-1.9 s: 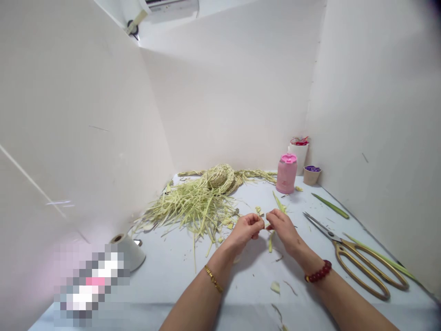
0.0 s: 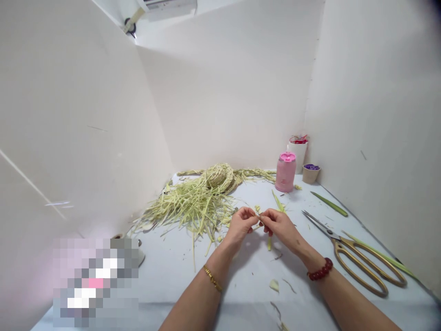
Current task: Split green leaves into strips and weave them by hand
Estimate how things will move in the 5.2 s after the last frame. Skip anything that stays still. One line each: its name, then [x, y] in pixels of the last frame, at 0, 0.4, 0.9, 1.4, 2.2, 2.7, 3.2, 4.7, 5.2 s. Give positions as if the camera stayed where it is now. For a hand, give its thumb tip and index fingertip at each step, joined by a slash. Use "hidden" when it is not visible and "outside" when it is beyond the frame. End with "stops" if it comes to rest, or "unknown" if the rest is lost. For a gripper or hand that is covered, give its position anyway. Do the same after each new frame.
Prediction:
pale green leaf strip: [262, 222] [261, 219] [262, 222] [262, 219] [258, 224] [272, 223] [279, 216] [261, 223] [261, 222]
left hand: [261, 219]/[255, 218] [258, 219]/[257, 216] [257, 220]/[260, 220] [258, 218]/[258, 220] [252, 213]/[249, 215] [241, 205]/[238, 210] [219, 198]/[219, 193] [264, 220]/[258, 222] [262, 219]/[256, 222]
right hand: [260, 218]/[261, 223] [262, 220]/[264, 225] [261, 218]/[261, 222] [263, 219]/[263, 222] [265, 226]/[265, 228] [273, 212]/[273, 217] [295, 201]/[292, 204] [263, 218]/[267, 223] [263, 221]/[265, 224]

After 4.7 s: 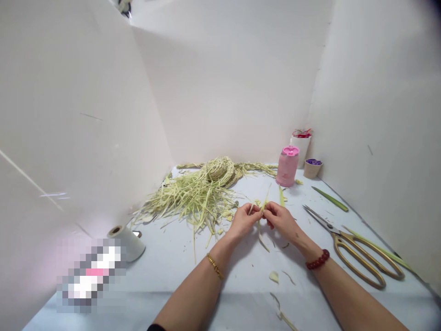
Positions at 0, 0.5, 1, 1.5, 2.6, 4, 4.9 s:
left hand: [264, 213]/[259, 215] [263, 213]/[256, 216] [261, 212]/[256, 219] [263, 210]/[255, 216] [264, 214]/[259, 218] [265, 211]/[258, 216] [255, 203]/[249, 208]

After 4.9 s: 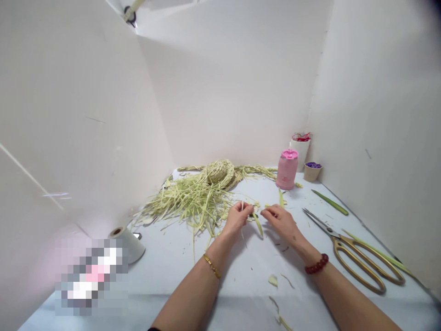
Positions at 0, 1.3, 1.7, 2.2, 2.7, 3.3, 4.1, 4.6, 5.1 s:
pale green leaf strip: [256, 219] [264, 222] [248, 204] [251, 209] [257, 218] [260, 215] [255, 202] [269, 218] [282, 227]
left hand: [255, 206]/[249, 210] [261, 215]/[260, 219] [239, 196]/[236, 201] [244, 198]/[241, 203] [256, 205]/[250, 212] [260, 213]/[255, 219] [248, 199]/[245, 206] [274, 224]/[269, 231] [261, 209]/[259, 217]
right hand: [264, 212]/[266, 220] [261, 219]/[265, 221] [275, 215]/[275, 218] [261, 211]/[261, 215] [258, 214]/[256, 220] [262, 218]/[265, 223] [274, 212]/[276, 218] [270, 202]/[270, 208] [269, 204]/[270, 209]

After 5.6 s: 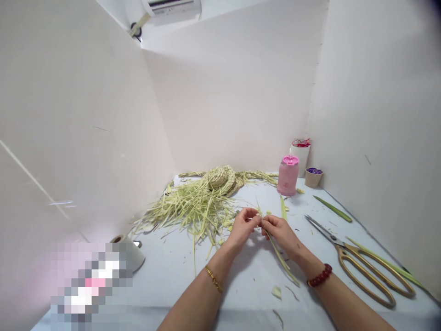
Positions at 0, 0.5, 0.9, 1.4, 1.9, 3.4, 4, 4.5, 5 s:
pale green leaf strip: [271, 241] [272, 243] [257, 241] [262, 223] [245, 244] [261, 219] [261, 219] [261, 217] [264, 222]
left hand: [258, 215]/[256, 216] [256, 217]/[258, 216] [256, 214]/[256, 215] [259, 219]/[259, 227] [263, 221]/[261, 219] [263, 215]/[260, 218] [265, 219]/[261, 220] [266, 220]/[261, 224] [269, 221]/[263, 224]
right hand: [260, 219]/[263, 229] [259, 221]/[263, 231] [264, 222]/[268, 232] [265, 217]/[265, 221] [261, 221]/[260, 226] [264, 218]/[268, 224] [268, 215]/[268, 221] [268, 215]/[263, 210] [267, 218]/[266, 223]

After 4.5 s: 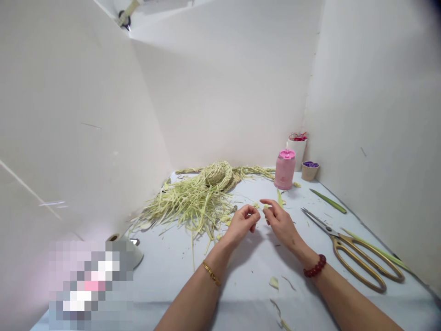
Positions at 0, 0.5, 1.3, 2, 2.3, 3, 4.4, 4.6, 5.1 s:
left hand: [263, 214]/[258, 218] [266, 215]/[260, 218] [261, 214]/[252, 216] [257, 216]/[254, 212] [255, 217]/[258, 217] [255, 216]/[257, 217] [258, 218]/[255, 217] stops
right hand: [264, 209]/[259, 204] [263, 213]/[262, 217] [263, 217]/[262, 222] [261, 216]/[263, 221] [261, 217]/[264, 222] [259, 216]/[260, 218] [258, 220]/[260, 221] [259, 222]/[260, 222] [260, 222]/[262, 224]

